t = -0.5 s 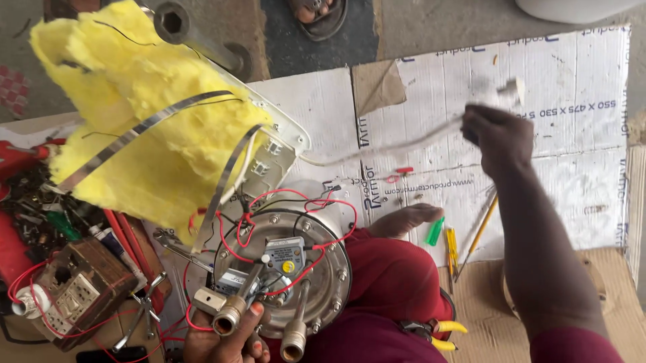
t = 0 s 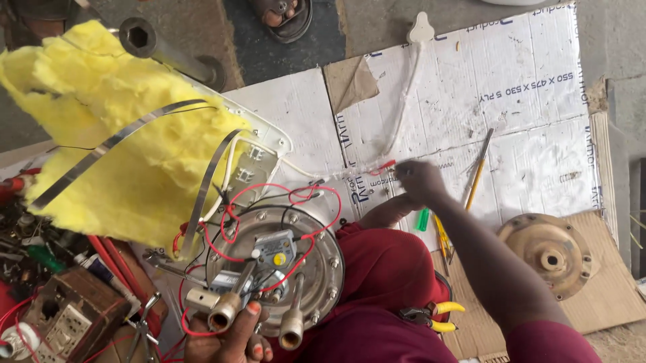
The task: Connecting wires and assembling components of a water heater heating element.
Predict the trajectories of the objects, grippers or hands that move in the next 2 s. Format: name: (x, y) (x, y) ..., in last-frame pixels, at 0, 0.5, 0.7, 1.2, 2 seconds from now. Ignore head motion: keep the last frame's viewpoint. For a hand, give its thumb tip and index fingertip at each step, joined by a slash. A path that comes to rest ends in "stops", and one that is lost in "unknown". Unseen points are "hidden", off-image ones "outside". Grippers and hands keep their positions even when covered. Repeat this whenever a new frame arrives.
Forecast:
water heater tank assembly with wires and insulation: (275, 264) (276, 267) (277, 273) (277, 281) (273, 271)
left hand: (254, 307)/(241, 300) (253, 313)/(240, 306) (252, 319)/(240, 310) (252, 325)/(240, 308) (254, 315)/(243, 302)
right hand: (400, 171)/(398, 164) (442, 184)/(439, 177) (424, 194)/(424, 186) (420, 188)/(420, 180) (460, 167)/(462, 161)

